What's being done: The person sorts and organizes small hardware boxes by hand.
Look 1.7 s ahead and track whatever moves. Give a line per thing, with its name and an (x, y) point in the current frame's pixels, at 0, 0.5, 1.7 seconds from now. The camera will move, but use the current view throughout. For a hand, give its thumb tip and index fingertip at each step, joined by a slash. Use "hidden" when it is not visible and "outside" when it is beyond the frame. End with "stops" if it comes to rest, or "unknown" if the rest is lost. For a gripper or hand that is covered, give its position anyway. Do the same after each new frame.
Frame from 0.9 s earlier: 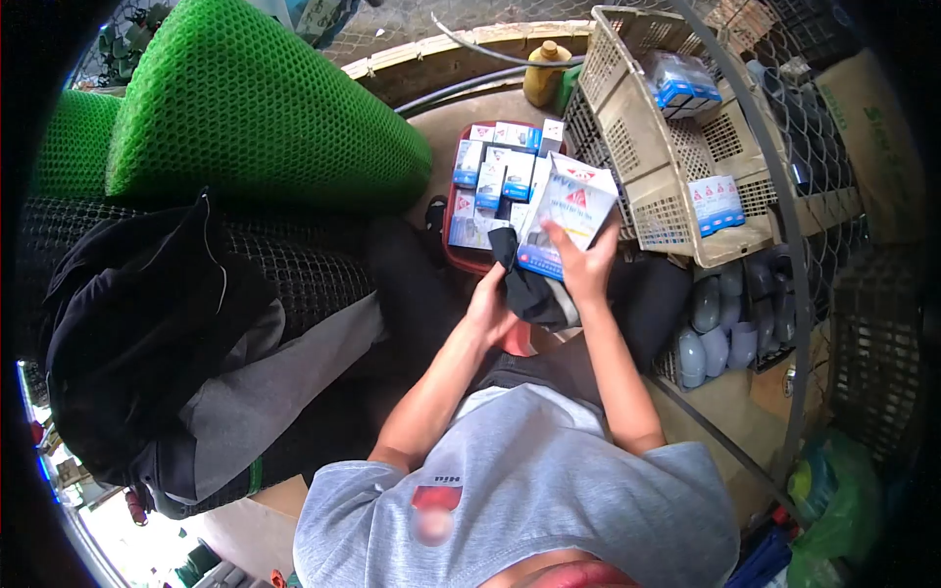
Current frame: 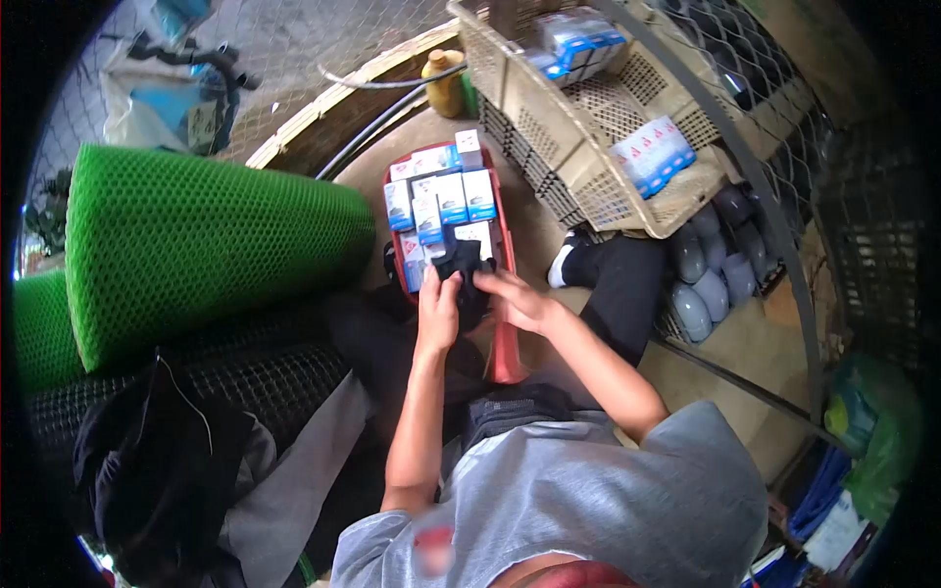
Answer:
black and grey cloth: (465, 276) (647, 286) (653, 304)
left hand: (453, 274)/(457, 258) (631, 129)/(629, 111) (580, 74)/(562, 18)
right hand: (481, 275)/(464, 271) (643, 297)/(655, 268) (665, 297)/(668, 274)

